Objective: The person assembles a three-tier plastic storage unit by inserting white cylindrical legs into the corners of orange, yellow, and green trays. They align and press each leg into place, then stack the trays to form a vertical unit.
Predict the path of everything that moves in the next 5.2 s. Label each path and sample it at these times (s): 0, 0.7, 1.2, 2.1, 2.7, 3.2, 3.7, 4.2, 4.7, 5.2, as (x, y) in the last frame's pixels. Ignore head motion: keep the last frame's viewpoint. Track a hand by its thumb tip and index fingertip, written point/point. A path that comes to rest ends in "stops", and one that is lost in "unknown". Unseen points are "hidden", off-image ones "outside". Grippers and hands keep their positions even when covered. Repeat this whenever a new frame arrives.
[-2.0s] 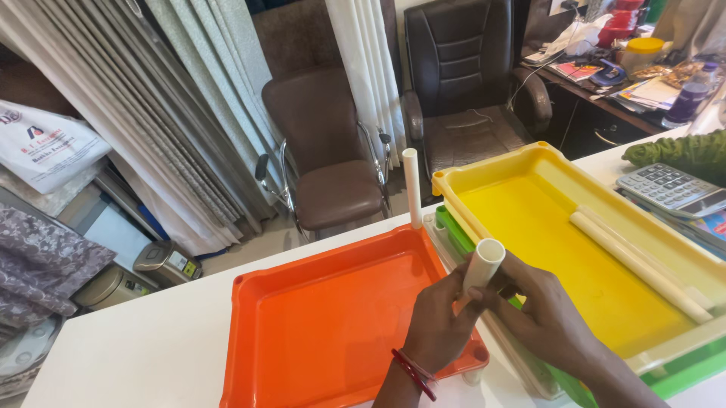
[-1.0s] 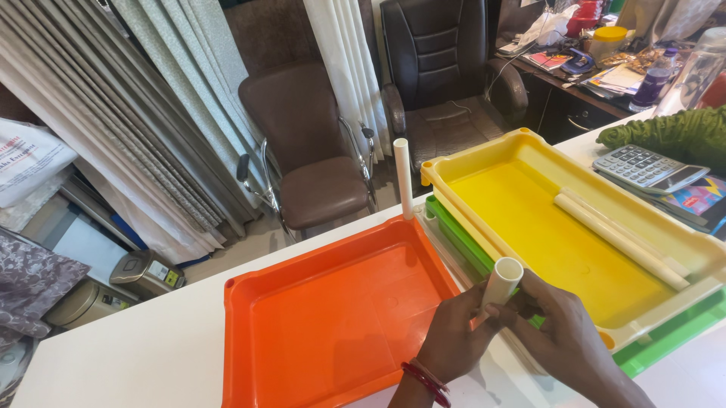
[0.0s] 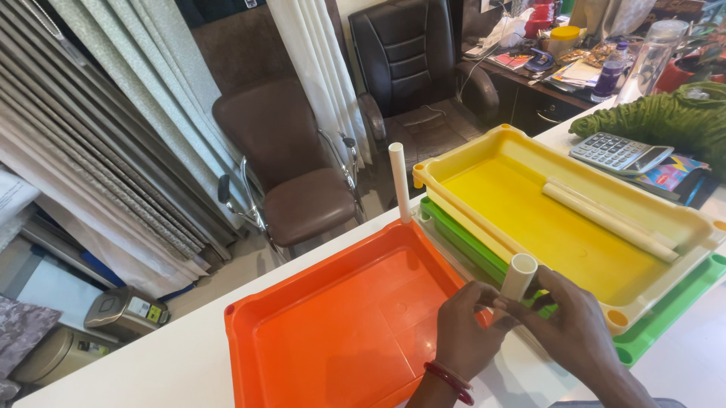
left hand: (519, 319)/(496, 301) (528, 320)/(505, 298) (525, 347)/(502, 322) (507, 345)/(494, 319) (506, 347)/(495, 323) (509, 351)/(498, 326) (513, 349)/(505, 329) (511, 352)/(508, 328) (513, 351)/(510, 328) (512, 352)/(505, 334)
right hand: (497, 303)/(519, 286) (506, 301)/(519, 285) (509, 306)/(514, 290) (497, 307)/(517, 304) (495, 319)/(510, 312) (507, 326)/(505, 314) (501, 326)/(508, 306) (509, 322)/(510, 306) (511, 329)/(501, 297) (506, 321)/(510, 298)

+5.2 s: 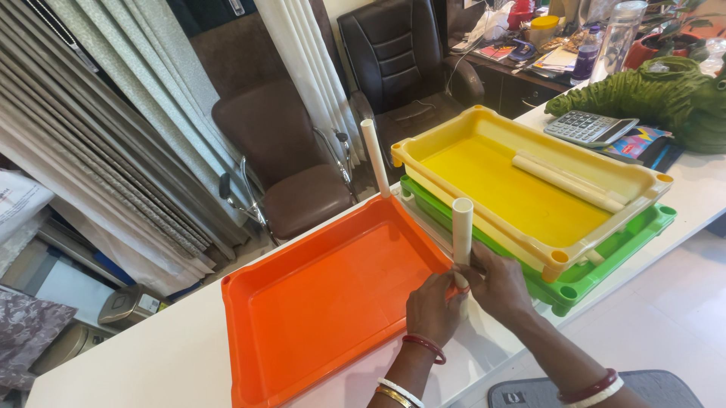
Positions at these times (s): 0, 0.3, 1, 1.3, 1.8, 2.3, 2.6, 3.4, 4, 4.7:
right hand: (459, 268)/(463, 249) (457, 267)/(455, 252) (456, 261)/(463, 242) (457, 243)/(451, 228) (455, 241)/(460, 231) (455, 220)/(448, 207) (450, 219)/(454, 203) (448, 238)/(463, 236) (453, 256)/(462, 248) (456, 266)/(460, 257)

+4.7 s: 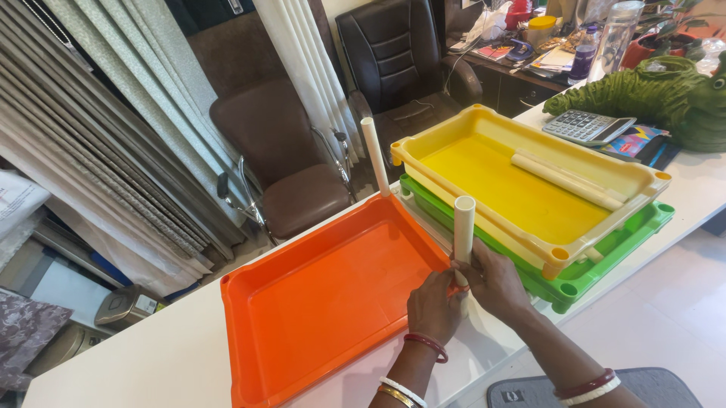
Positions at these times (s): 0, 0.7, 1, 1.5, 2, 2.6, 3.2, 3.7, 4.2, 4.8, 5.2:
white plastic tube leg: (565, 184) (565, 184) (565, 184) (565, 184) (565, 184) (565, 184) (565, 184) (565, 184) (565, 184) (562, 180) (549, 197)
left hand: (465, 294)/(457, 275) (464, 291)/(457, 278) (466, 291)/(455, 268) (461, 286)/(451, 267) (468, 292)/(452, 266) (467, 294)/(450, 266) (465, 294)/(450, 268) (463, 293)/(458, 272) (465, 294)/(462, 274) (520, 308)/(513, 299) (605, 227)/(575, 194)
right hand: (456, 263)/(460, 254) (455, 272)/(461, 263) (456, 275)/(460, 264) (454, 273)/(462, 265) (456, 264)/(466, 255) (461, 258)/(458, 248) (453, 257)/(464, 248) (453, 243)/(451, 240) (491, 204)/(488, 193) (566, 220)/(574, 196) (573, 220)/(583, 212)

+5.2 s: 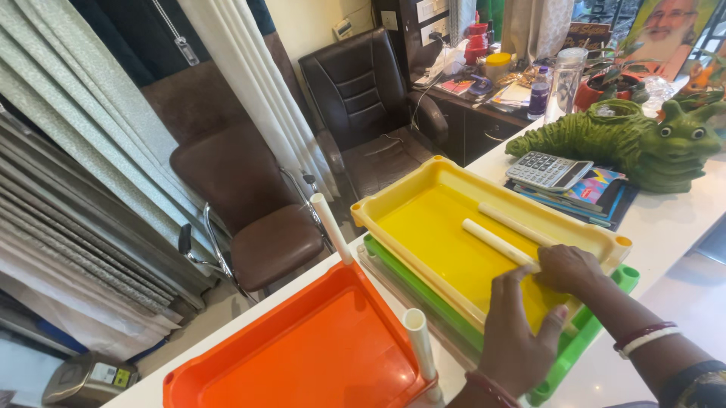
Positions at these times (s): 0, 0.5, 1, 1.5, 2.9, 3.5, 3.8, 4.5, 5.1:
white plastic tube leg: (513, 252) (496, 245) (498, 211) (239, 369) (154, 329) (158, 322) (162, 329) (172, 323) (169, 324)
left hand: (558, 314)/(528, 274) (500, 239)/(496, 237) (527, 229)/(517, 221) (259, 406)/(256, 367) (207, 374)/(193, 353) (225, 388)/(197, 362) (222, 388)/(194, 363) (218, 392)/(194, 363) (216, 393)/(192, 364)
right hand: (538, 277)/(547, 268) (518, 277)/(528, 276) (510, 290)/(501, 258) outside/(301, 406) (170, 352)/(181, 335) (172, 343)/(181, 322) (176, 349)/(180, 324) (185, 344)/(190, 324) (183, 346)/(190, 327)

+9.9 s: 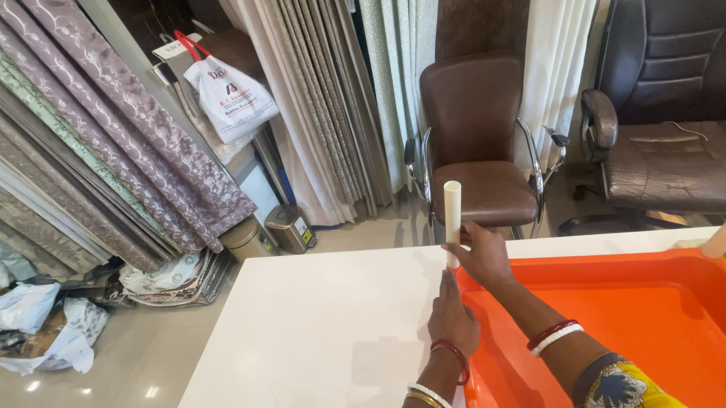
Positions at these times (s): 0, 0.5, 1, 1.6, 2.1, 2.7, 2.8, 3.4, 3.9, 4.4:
white plastic tube leg: (453, 224) (450, 224) (447, 222) (430, 213) (442, 229) stops
white plastic tube leg: hidden hidden hidden outside outside outside outside outside outside (662, 397)
left hand: (464, 311)/(446, 271) (461, 311)/(445, 271) (456, 285)/(435, 244) (437, 225)/(421, 190) (713, 331)/(672, 251) outside outside outside unknown
right hand: (446, 247)/(456, 231) (447, 248)/(456, 239) (446, 261)/(457, 229) (430, 230)/(438, 191) (702, 361)/(694, 284) outside outside outside outside outside/(608, 386)

